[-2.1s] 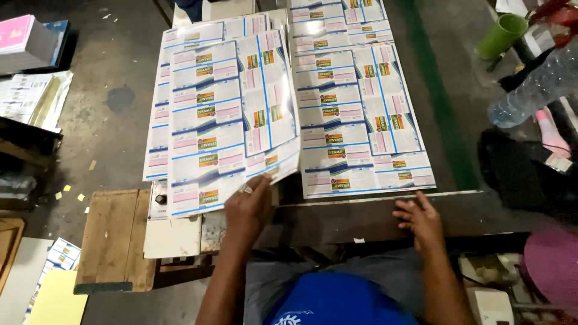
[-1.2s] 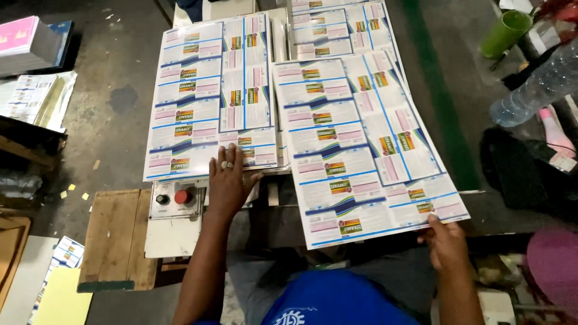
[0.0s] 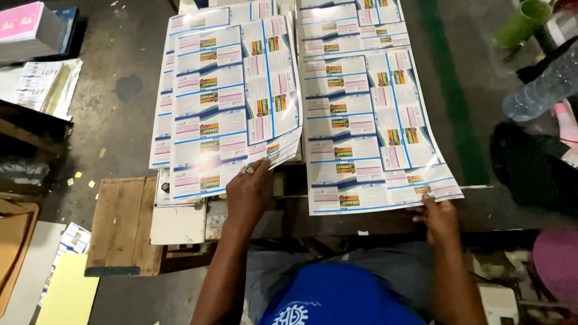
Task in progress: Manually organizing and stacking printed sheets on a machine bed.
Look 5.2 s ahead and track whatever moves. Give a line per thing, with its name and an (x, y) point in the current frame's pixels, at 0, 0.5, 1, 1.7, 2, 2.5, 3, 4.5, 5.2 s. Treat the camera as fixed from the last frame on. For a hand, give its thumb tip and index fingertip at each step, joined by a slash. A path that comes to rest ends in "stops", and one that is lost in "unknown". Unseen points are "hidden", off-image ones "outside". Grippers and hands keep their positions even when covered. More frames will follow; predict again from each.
printed label sheet: (372, 129) (351, 40) (351, 40) (351, 40) (351, 40) (351, 40) hidden hidden hidden
printed label sheet: (235, 110) (280, 134) (338, 135) (393, 157) (392, 156) (377, 123) (372, 93) (372, 93) hidden
printed label sheet: hidden (218, 87) (218, 87) (218, 87) (218, 87) (218, 87) (225, 88) (386, 148) (357, 27)
left hand: (268, 174)/(267, 162) (337, 207)/(337, 194) (187, 179)/(181, 176) (175, 187)/(166, 189) (175, 185)/(162, 186) (256, 165)/(229, 141) (246, 157)/(246, 148) (256, 159)/(253, 147) (267, 161)/(269, 151)
right hand: (427, 197)/(423, 194) (364, 212)/(357, 200) (420, 207)/(419, 201) (457, 238)/(455, 232) (451, 238)/(449, 233) (425, 191)/(423, 190) (410, 207)/(411, 194) (443, 223)/(438, 219) (405, 195)/(409, 185)

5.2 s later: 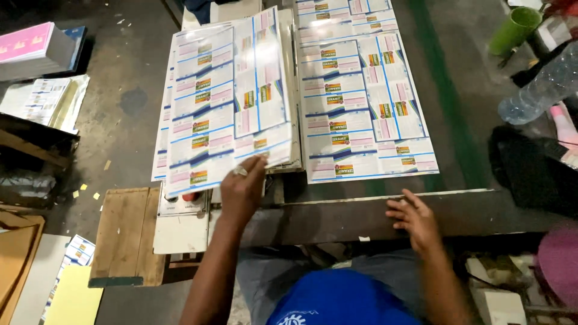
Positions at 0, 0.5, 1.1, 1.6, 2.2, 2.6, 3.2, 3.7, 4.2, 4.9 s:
printed label sheet: (230, 104) (297, 142) (382, 155) (376, 155) (349, 40) (349, 40) (349, 40) (349, 40) (349, 40) hidden
printed label sheet: hidden (215, 95) (215, 95) (222, 101) (213, 97) (280, 147) (377, 156) (383, 165) (372, 129) (352, 49)
printed label sheet: hidden hidden hidden hidden hidden (214, 96) (214, 96) (222, 100) (220, 100) (295, 146)
left hand: (263, 169)/(266, 159) (334, 207)/(333, 187) (258, 178)/(250, 158) (250, 169)/(248, 163) (232, 159)/(232, 151) (353, 222)/(350, 200) (261, 178)/(252, 155) (251, 169)/(248, 163) (235, 158)/(236, 151) (347, 219)/(344, 196)
right hand: (403, 201)/(406, 191) (375, 203)/(368, 199) (456, 234)/(452, 227) (445, 236)/(441, 230) (421, 207)/(424, 194) (358, 207)/(348, 205) (451, 226)/(447, 221) (454, 241)/(451, 236) (432, 201)/(429, 195) (369, 205)/(361, 200)

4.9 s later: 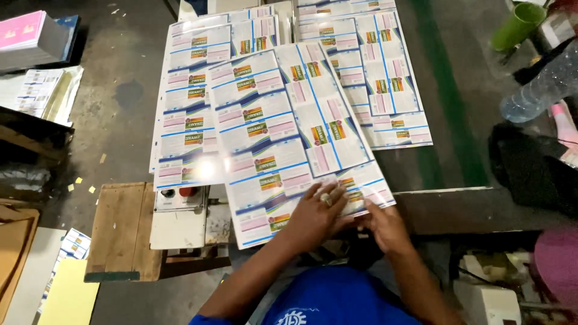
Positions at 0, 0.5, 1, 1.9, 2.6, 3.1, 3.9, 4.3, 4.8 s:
printed label sheet: (296, 143) (383, 154) (387, 164) (360, 54) (360, 54) (360, 54) (360, 54) hidden hidden
printed label sheet: (203, 101) (203, 101) (237, 99) (263, 111) (357, 147) (397, 161) (372, 126) (358, 48) (358, 48)
printed label sheet: hidden hidden hidden hidden (222, 116) (231, 110) (233, 116) (275, 134) (340, 142)
left hand: (347, 217)/(344, 194) (263, 180)/(255, 154) (258, 172)/(256, 164) (299, 181)/(302, 171) (275, 197)/(271, 171) (247, 165)/(249, 154) (256, 175)/(256, 163) (322, 201)/(324, 185) (271, 166)/(260, 148)
right hand: (369, 202)/(361, 198) (454, 223)/(452, 217) (457, 240)/(453, 236) (391, 207)/(387, 196) (436, 214)/(432, 210) (461, 243)/(457, 237) (432, 200)/(428, 194) (363, 209)/(358, 196) (419, 207)/(413, 201)

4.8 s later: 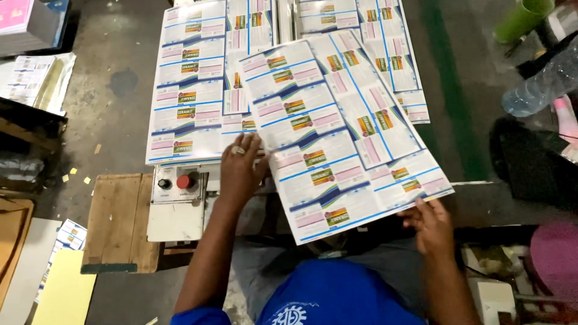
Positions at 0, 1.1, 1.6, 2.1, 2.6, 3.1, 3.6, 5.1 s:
printed label sheet: (341, 135) (379, 139) (354, 27) (354, 27) (354, 27) (354, 27) (354, 27) hidden
printed label sheet: (212, 79) (230, 99) (241, 107) (294, 136) (376, 149) (386, 160) (372, 122) (352, 36)
printed label sheet: hidden hidden hidden (212, 78) (212, 78) (221, 84) (234, 105) (392, 156)
left hand: (270, 159)/(259, 140) (254, 160)/(254, 156) (278, 174)/(278, 164) (334, 200)/(330, 181) (259, 167)/(239, 141) (239, 147)/(239, 141) (265, 166)/(265, 157) (241, 152)/(238, 142)
right hand: (418, 201)/(412, 195) (429, 217)/(425, 211) (417, 198)/(417, 188) (374, 196)/(366, 194) (446, 221)/(443, 216) (449, 236)/(445, 231) (427, 193)/(424, 189) (451, 233)/(449, 227)

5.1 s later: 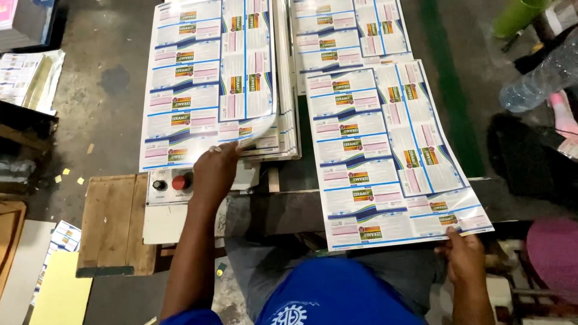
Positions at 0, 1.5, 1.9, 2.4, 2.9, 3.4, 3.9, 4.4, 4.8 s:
printed label sheet: (390, 153) (308, 69) (308, 69) (308, 69) (308, 69) hidden hidden hidden hidden
printed label sheet: (212, 81) (225, 157) (270, 166) (344, 150) (339, 142) (351, 2) stops
printed label sheet: hidden (186, 94) (186, 94) (186, 94) (186, 94) (186, 94) (207, 80) (294, 130) (372, 129)
left hand: (237, 153)/(233, 143) (320, 206)/(317, 190) (153, 180)/(142, 180) (164, 182)/(157, 185) (159, 178)/(144, 180) (255, 161)/(236, 131) (243, 141)/(244, 133) (288, 169)/(284, 151) (250, 156)/(236, 133)
right hand: (450, 228)/(448, 223) (364, 199)/(357, 196) (427, 207)/(425, 201) (451, 228)/(450, 222) (430, 216)/(426, 212) (416, 170)/(420, 161) (359, 189)/(356, 177) (373, 183)/(368, 177) (436, 204)/(433, 198)

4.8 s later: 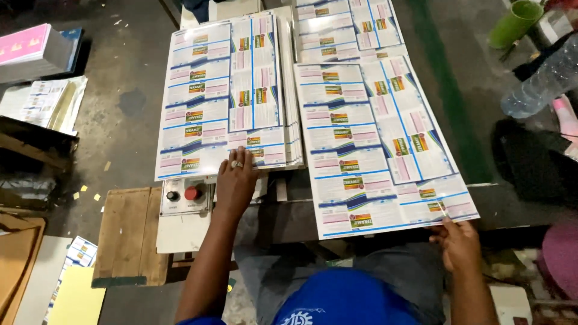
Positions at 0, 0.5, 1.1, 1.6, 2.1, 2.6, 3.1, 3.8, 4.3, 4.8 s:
printed label sheet: (377, 144) (370, 127) (369, 72) (369, 72) (369, 72) (369, 72) hidden hidden hidden hidden
printed label sheet: (223, 95) (220, 100) (269, 136) (340, 152) (388, 163) (369, 122) (348, 43) stops
printed label sheet: hidden hidden hidden (220, 96) (226, 101) (236, 113) (280, 141) (378, 160) (378, 159) (367, 116)
printed label sheet: hidden hidden hidden hidden hidden hidden (218, 100) (218, 100) (226, 100) (242, 124)
left hand: (260, 172)/(247, 150) (241, 161)/(243, 154) (326, 198)/(327, 185) (282, 170)/(274, 153) (251, 170)/(247, 156) (264, 172)/(264, 165) (337, 214)/(339, 195) (266, 173)/(250, 147) (249, 159)/(250, 152) (277, 183)/(278, 171)
right hand: (446, 218)/(442, 212) (426, 188)/(424, 183) (367, 198)/(360, 188) (415, 209)/(410, 205) (456, 235)/(453, 229) (425, 184)/(422, 180) (366, 210)/(359, 200) (446, 229)/(443, 225) (440, 226)/(439, 223) (422, 200)/(423, 191)

